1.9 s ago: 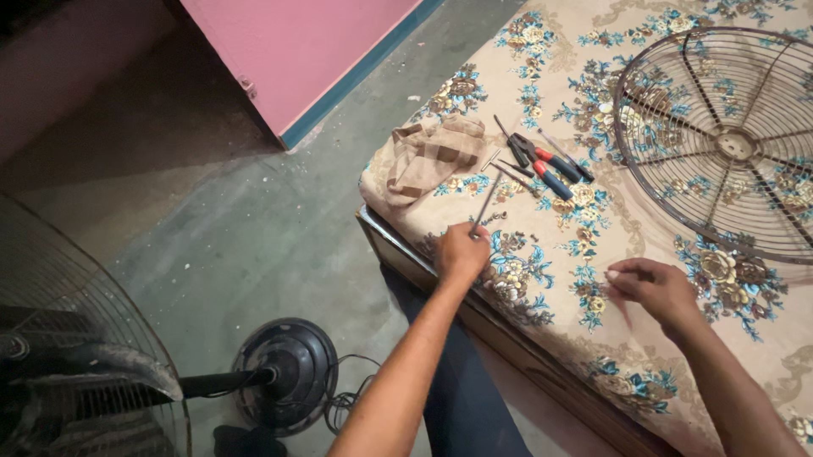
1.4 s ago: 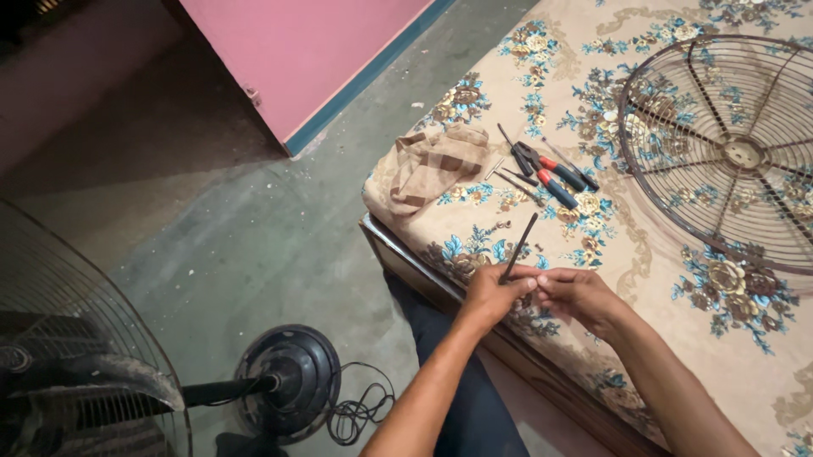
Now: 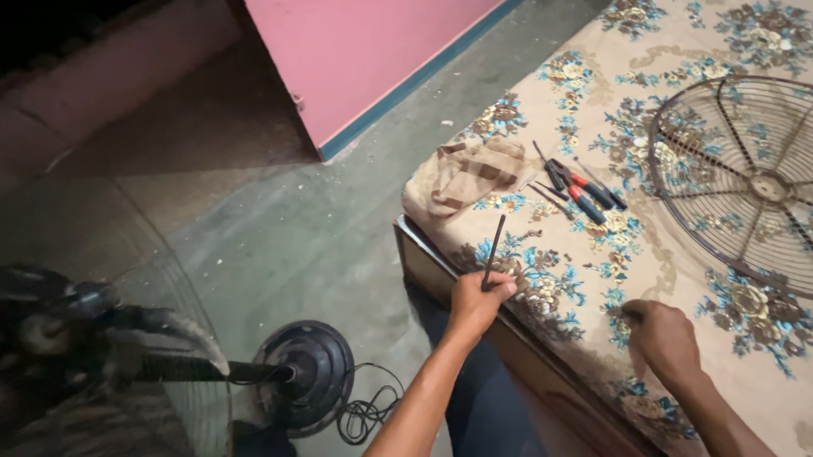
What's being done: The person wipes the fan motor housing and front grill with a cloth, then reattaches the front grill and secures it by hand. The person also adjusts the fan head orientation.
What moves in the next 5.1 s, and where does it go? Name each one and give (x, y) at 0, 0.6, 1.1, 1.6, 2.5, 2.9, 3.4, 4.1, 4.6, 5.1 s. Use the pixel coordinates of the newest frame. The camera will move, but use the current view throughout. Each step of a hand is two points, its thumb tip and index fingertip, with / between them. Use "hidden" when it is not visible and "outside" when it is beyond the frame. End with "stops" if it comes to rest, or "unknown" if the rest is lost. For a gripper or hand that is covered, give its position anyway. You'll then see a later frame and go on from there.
long screwdriver with green handle: (486, 279) (400, 338) (272, 433) outside outside outside outside outside outside outside
small metal screw: hidden (447, 321) (320, 390) (283, 413) (294, 426) (301, 420) (287, 433) (304, 432) (296, 433) (291, 444)
left hand: (513, 288)/(510, 282) (432, 327)/(437, 322) (297, 413)/(298, 405) (256, 439)/(264, 427) (263, 451)/(260, 443) (277, 440)/(287, 429) (277, 438)/(292, 433) (285, 454)/(291, 441) (287, 442)/(293, 430) (276, 449)/(285, 440)
right hand: (632, 321)/(626, 311) (466, 315)/(457, 306) (339, 378)/(334, 369) (302, 402)/(299, 389) (321, 413)/(318, 402) (322, 417)/(320, 402) (302, 441)/(292, 428) (315, 421)/(333, 441) (303, 443)/(303, 426) (295, 453)/(299, 437)

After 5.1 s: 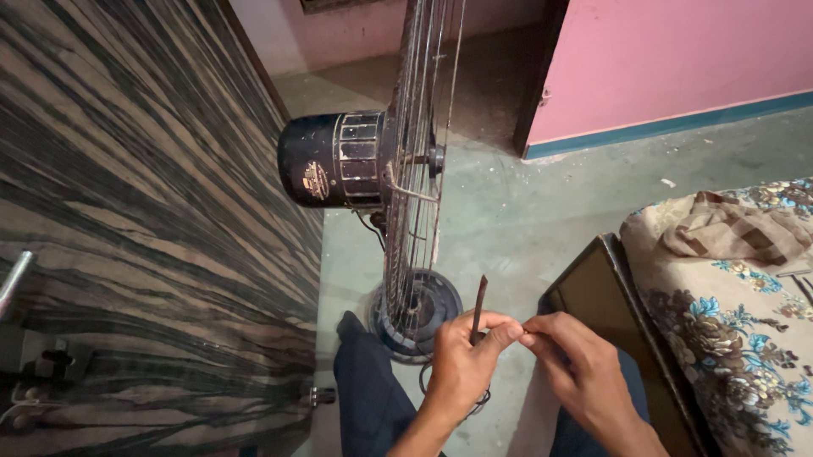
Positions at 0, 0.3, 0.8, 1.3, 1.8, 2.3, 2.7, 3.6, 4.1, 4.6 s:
long screwdriver with green handle: (475, 335) (474, 334) (480, 319) (489, 315) (538, 313) (647, 284) (729, 288) (765, 322) (773, 330) (766, 325)
small metal screw: (525, 331) (527, 322) (541, 303) (550, 304) (591, 308) hidden hidden hidden hidden hidden
left hand: (518, 325)/(514, 327) (520, 323)/(517, 318) (530, 306)/(532, 296) (543, 307)/(542, 296) (590, 309)/(591, 296) (676, 291)/(668, 303) (753, 302)/(740, 305) (776, 333)/(767, 344) (771, 345)/(780, 339) (774, 341)/(774, 340)
right hand: (526, 340)/(532, 330) (537, 323)/(525, 330) (549, 327)/(543, 296) (561, 324)/(553, 305) (595, 324)/(586, 310) (704, 320)/(698, 313) (785, 339)/(784, 335) outside outside outside

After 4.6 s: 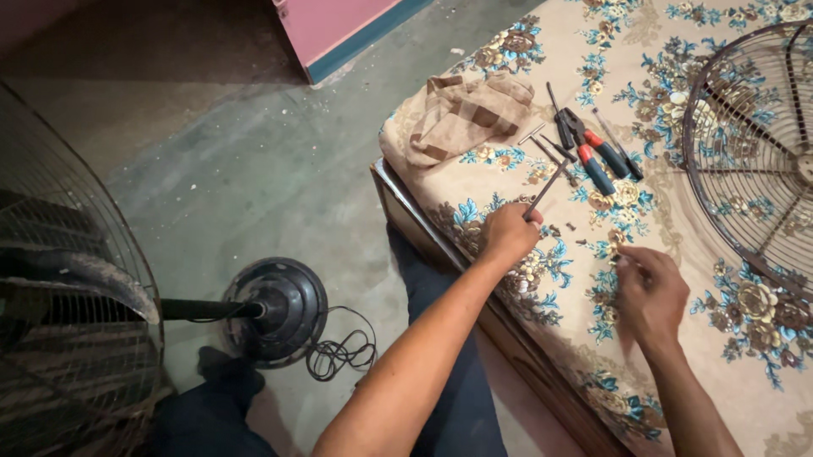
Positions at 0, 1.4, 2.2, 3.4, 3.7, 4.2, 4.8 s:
long screwdriver with green handle: (530, 212) (518, 210) (535, 209) (544, 216) stops
left hand: (537, 225)/(539, 223) (529, 230)/(527, 224) (540, 225)/(543, 220) (542, 228)/(550, 223) (545, 230)/(554, 223) (551, 238)/(551, 231) (544, 231)/(546, 228)
right hand: (626, 266)/(623, 250) (575, 236)/(581, 224) (586, 223)/(581, 197) (557, 231)/(557, 219) (560, 239)/(564, 228) (557, 243)/(551, 228) (566, 248)/(567, 242)

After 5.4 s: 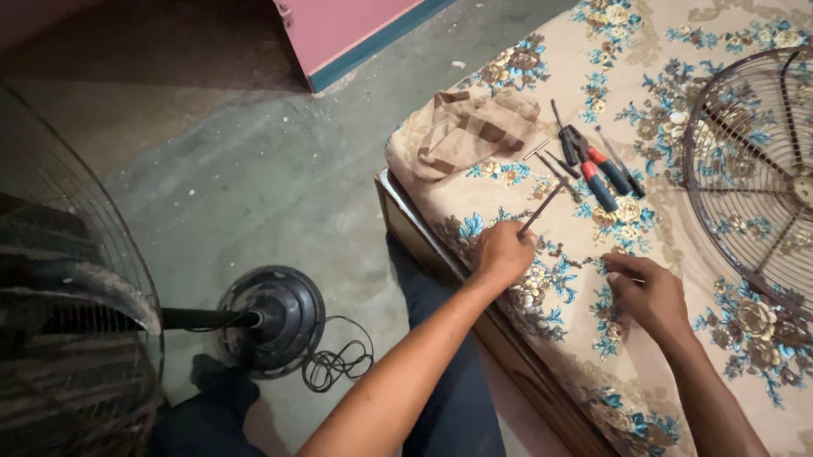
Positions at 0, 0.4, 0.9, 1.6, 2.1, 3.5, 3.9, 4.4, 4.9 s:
long screwdriver with green handle: (523, 228) (498, 220) (491, 209) (518, 214) (494, 217) (121, 379) (149, 361) (169, 347) (157, 354)
black pedestal fan: (19, 302) (19, 302) (19, 302) (19, 302) (19, 302) outside outside outside outside
left hand: (534, 236)/(531, 237) (511, 226)/(508, 231) (500, 220)/(503, 216) (518, 221)/(515, 216) (519, 219)/(496, 221) (109, 368)/(151, 359) (151, 342)/(172, 333) (182, 333)/(186, 322) (172, 337)/(176, 330)
right hand: (614, 277)/(610, 258) (601, 262)/(602, 253) (654, 299)/(663, 295) (551, 223)/(555, 206) (540, 220)/(547, 200) outside outside outside outside

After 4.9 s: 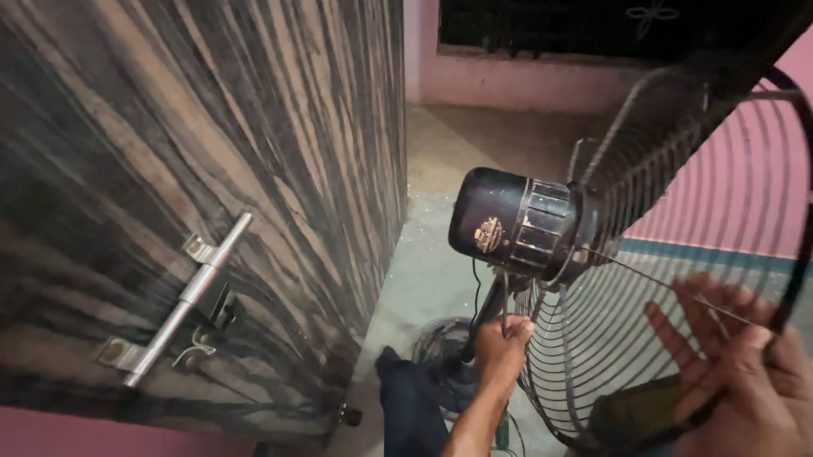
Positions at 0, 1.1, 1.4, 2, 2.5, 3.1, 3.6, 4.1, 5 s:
long screwdriver with green handle: (504, 328) (445, 299) (412, 313) (565, 349) (539, 352) hidden hidden (461, 354) (676, 266)
black pedestal fan: (569, 235) (504, 209) (471, 204) (452, 205) (491, 205) (502, 212) (521, 219) (554, 230) (517, 232)
left hand: (532, 327)/(529, 324) (461, 294)/(459, 300) (428, 268)/(435, 274) (627, 360)/(555, 256) (573, 323)/(550, 257) (548, 335)/(527, 262) (570, 347)/(531, 285) (467, 246)/(493, 265) (740, 87)/(774, 120)
right hand: (752, 323)/(723, 290) (537, 385)/(533, 336) (528, 297)/(508, 285) (477, 272)/(477, 256) (486, 272)/(480, 257) (483, 282)/(481, 268) (519, 258)/(517, 235) (575, 276)/(566, 247) (674, 354)/(735, 266)

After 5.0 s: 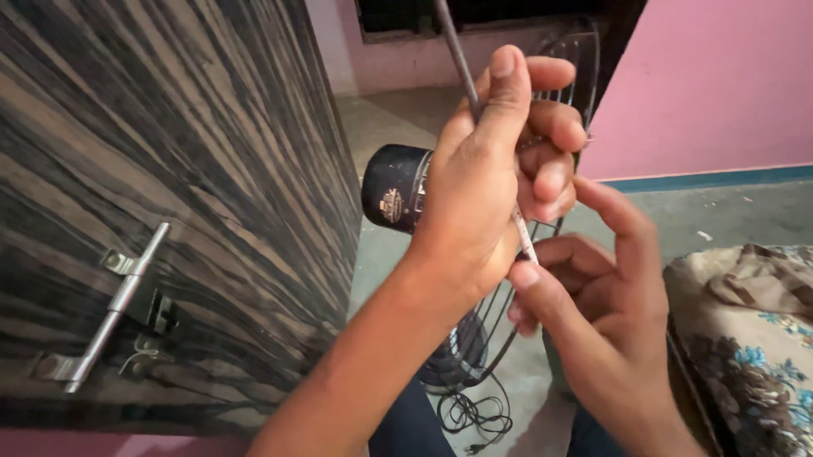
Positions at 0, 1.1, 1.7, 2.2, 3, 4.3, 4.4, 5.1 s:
long screwdriver with green handle: (514, 209) (728, 262) outside outside (779, 293) hidden hidden hidden
beige and brown checked cloth: (760, 279) (760, 279) (812, 282) (747, 266) (683, 269) (528, 346) (398, 302) (421, 176)
black pedestal fan: (426, 190) (426, 190) (426, 190) (426, 190) (426, 190) (426, 190) (426, 190) (500, 194)
left hand: (504, 58)/(560, 75) (739, 234)/(698, 172) (798, 291)/(804, 247) (744, 273)/(732, 249) (679, 246)/(681, 239) (504, 379)/(475, 309) (403, 327)/(344, 265) (437, 224)/(437, 187)
right hand: (531, 281)/(567, 199) (743, 294)/(720, 278) outside outside (759, 289)/(791, 280) (671, 321)/(689, 269) (658, 311)/(700, 246) (669, 240)/(677, 199)

